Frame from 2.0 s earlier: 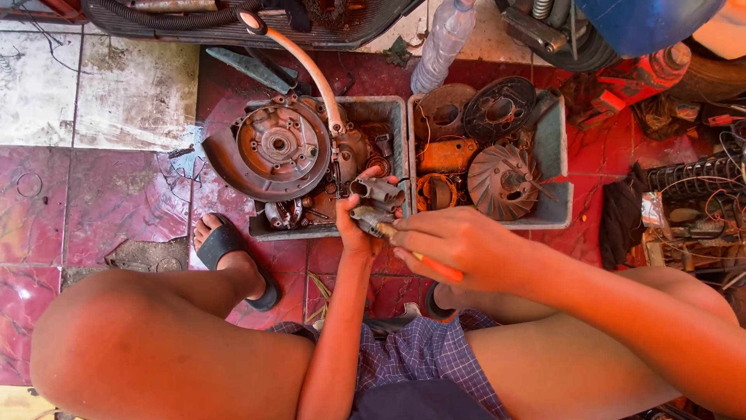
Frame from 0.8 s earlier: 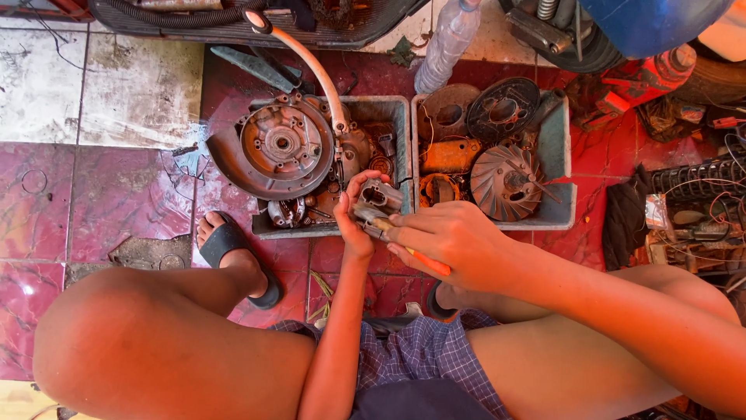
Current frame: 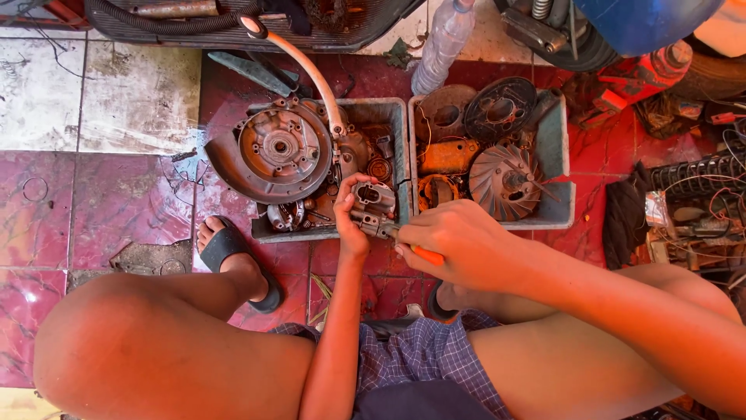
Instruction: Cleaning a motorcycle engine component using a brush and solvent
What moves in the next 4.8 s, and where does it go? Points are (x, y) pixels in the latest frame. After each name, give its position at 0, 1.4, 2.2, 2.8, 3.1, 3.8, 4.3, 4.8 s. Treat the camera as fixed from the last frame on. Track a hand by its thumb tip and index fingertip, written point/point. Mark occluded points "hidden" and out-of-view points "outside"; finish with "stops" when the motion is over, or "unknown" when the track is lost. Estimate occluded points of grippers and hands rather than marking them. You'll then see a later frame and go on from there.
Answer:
grey metal carburetor body: (374, 209) (366, 201) (365, 202) (372, 204) (368, 194) (368, 193) (365, 195) (377, 201)
paintbrush with orange-tipped handle: (411, 245) (414, 223) (422, 221) (425, 213) (422, 218) (408, 238) (406, 240) (416, 238)
left hand: (348, 193)/(363, 178) (341, 189)/(356, 187) (332, 181)/(374, 178) (325, 180)/(379, 172) (330, 176)/(374, 172) (333, 188)/(362, 182) (332, 186)/(355, 184) (350, 181)/(382, 190)
right hand: (402, 243)/(418, 254) (408, 225)/(409, 232) (412, 220)/(416, 225) (415, 211)/(405, 215) (410, 216)/(400, 218) (393, 238)/(393, 235) (408, 245)/(404, 242) (428, 253)/(410, 241)

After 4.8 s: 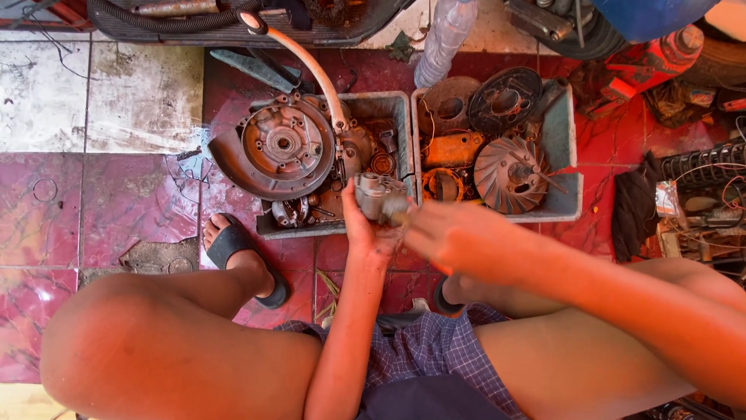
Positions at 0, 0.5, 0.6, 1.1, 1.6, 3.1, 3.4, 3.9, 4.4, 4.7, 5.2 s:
grey metal carburetor body: (380, 197) (391, 206) (389, 204) (387, 205) (390, 203) (396, 203) (398, 204) (391, 197) stops
paintbrush with orange-tipped handle: (420, 233) (424, 253) (430, 230) (423, 245) (431, 226) (429, 237) (435, 233) (436, 210) (429, 228) stops
left hand: (353, 177)/(385, 186) (367, 184)/(400, 197) (364, 186)/(399, 198) (366, 185)/(399, 190) (369, 189)/(396, 192) (371, 185)/(396, 183) (371, 186)/(398, 184) (365, 181)/(391, 181) (367, 186)/(398, 187) stops
right hand: (432, 248)/(414, 237) (420, 265)/(423, 259) (438, 250)/(437, 244) (416, 252)/(425, 254) (435, 231)/(430, 231) (440, 252)/(435, 249) (434, 238)/(435, 236) (433, 220)/(430, 213) (439, 241)/(427, 234) (426, 235)/(429, 232) (436, 236)/(418, 231)

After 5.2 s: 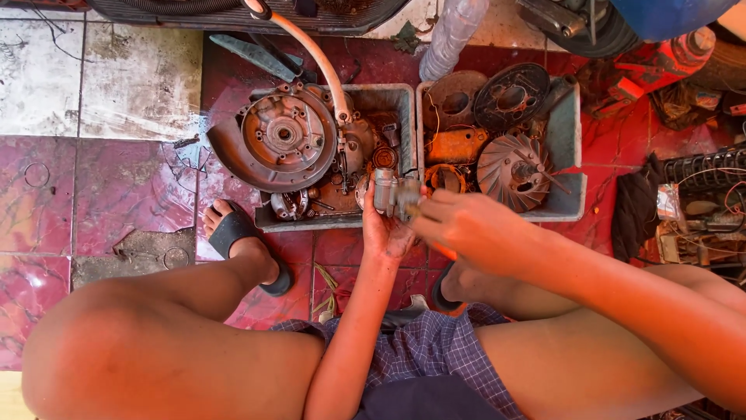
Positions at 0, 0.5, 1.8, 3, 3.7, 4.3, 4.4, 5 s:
paintbrush with orange-tipped handle: (428, 226) (429, 221) (428, 228) (427, 239) (449, 209) (439, 218) (435, 230) (434, 219)
left hand: (373, 182)/(405, 186) (375, 175)/(407, 179) (384, 178)/(415, 180) (387, 175)/(420, 182) (386, 177)/(415, 181) (382, 178)/(412, 181) (384, 178)/(414, 181) (378, 177)/(409, 180)
right hand: (440, 234)/(423, 230) (433, 226)/(408, 215) (422, 228)/(413, 220) (420, 243)/(418, 239) (440, 210)/(435, 202) (439, 220)/(433, 216) (433, 228)/(427, 227) (427, 225)/(421, 218)

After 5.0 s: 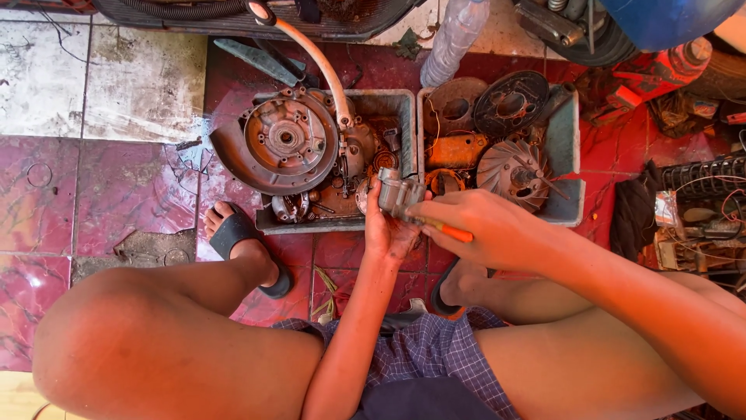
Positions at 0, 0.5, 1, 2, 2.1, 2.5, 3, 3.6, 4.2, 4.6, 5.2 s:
grey metal carburetor body: (400, 195) (396, 196) (391, 195) (394, 195) (394, 196) (396, 195) (394, 195) (387, 195) (372, 196) stops
paintbrush with orange-tipped handle: (434, 223) (438, 216) (438, 222) (448, 215) (446, 226) (447, 217) (444, 215) (439, 219) (441, 220) (436, 240) (450, 230)
left hand: (378, 181)/(409, 184) (371, 182)/(400, 181) (364, 181)/(401, 177) (368, 185)/(405, 182) (371, 185)/(407, 181) (370, 185)/(407, 181) (369, 183)/(402, 180) (363, 185)/(400, 177) (348, 193)/(386, 177) (351, 188)/(393, 173) (348, 185)/(378, 179)
right hand: (426, 228)/(420, 221) (436, 218)/(427, 214) (431, 228)/(423, 221) (439, 225)/(440, 226) (443, 238)/(437, 235) (438, 226)/(435, 224) (437, 221)/(440, 218) (427, 226)/(432, 226) (436, 227)/(440, 228) (428, 245)/(430, 250) (451, 242)/(450, 240)

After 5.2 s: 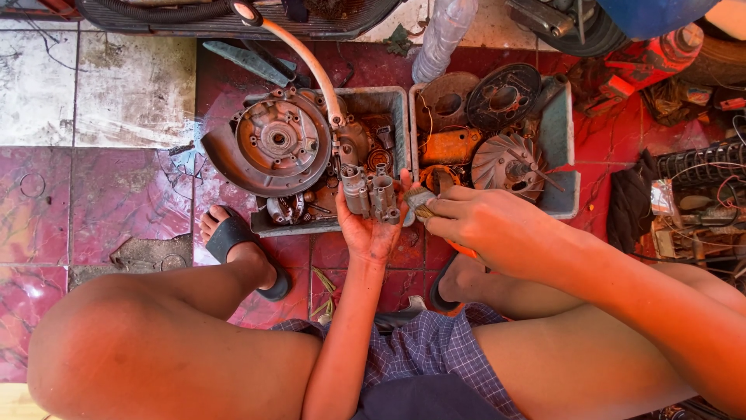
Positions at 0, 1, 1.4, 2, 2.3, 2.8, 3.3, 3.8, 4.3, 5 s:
grey metal carburetor body: (369, 192) (369, 190) (379, 186) (371, 180) (373, 179) (366, 179) (373, 182) (376, 190) (382, 185) (376, 171)
paintbrush with orange-tipped handle: (442, 226) (421, 242) (416, 233) (424, 206) (422, 208) (433, 182) (431, 200) (434, 211) (434, 176) (442, 142)
left hand: (340, 184)/(370, 177) (339, 181)/(371, 167) (354, 176)/(387, 169) (346, 178)/(372, 168) (359, 179)/(380, 172) (358, 176)/(353, 173) (349, 174)/(371, 176) (356, 177)/(372, 186) (381, 175)/(382, 190) (351, 150)/(373, 163)
right hand: (443, 238)/(443, 236) (424, 252)/(418, 252) (412, 238)/(419, 239) (417, 206)/(409, 214) (414, 205)/(408, 212) (422, 177)/(415, 179) (415, 200)/(407, 208) (430, 210)/(432, 214) (397, 206)/(411, 162) (409, 189)/(406, 156)

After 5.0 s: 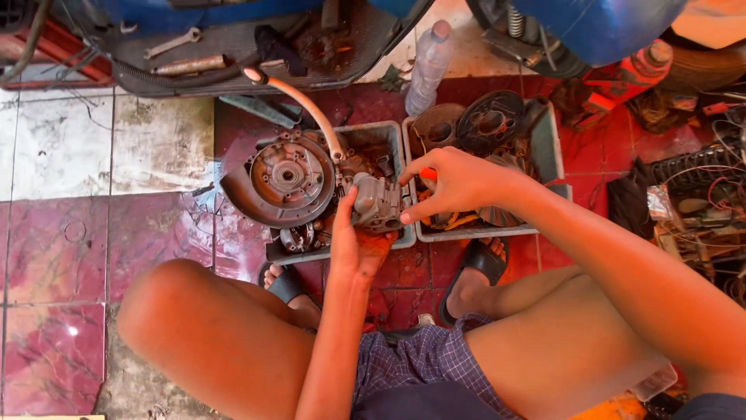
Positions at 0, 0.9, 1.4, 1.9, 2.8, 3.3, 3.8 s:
grey metal carburetor body: (377, 202) (373, 175) (358, 168) (355, 183) (358, 188) (347, 184) (342, 183)
paintbrush with orange-tipped handle: (427, 177) (405, 197) (414, 177) (404, 179) (399, 204) (403, 196) (404, 198)
left hand: (354, 186)/(374, 195) (346, 160)/(360, 170) (321, 146)/(362, 145) (322, 163)/(360, 161) (324, 168)/(355, 169) (315, 170)/(354, 176) (308, 169)/(347, 173)
right hand: (401, 216)/(399, 189) (394, 201)/(383, 195) (402, 181)/(392, 175) (394, 187)/(388, 186) (389, 211)/(384, 215) (408, 207)/(390, 199) (406, 207)/(390, 200)

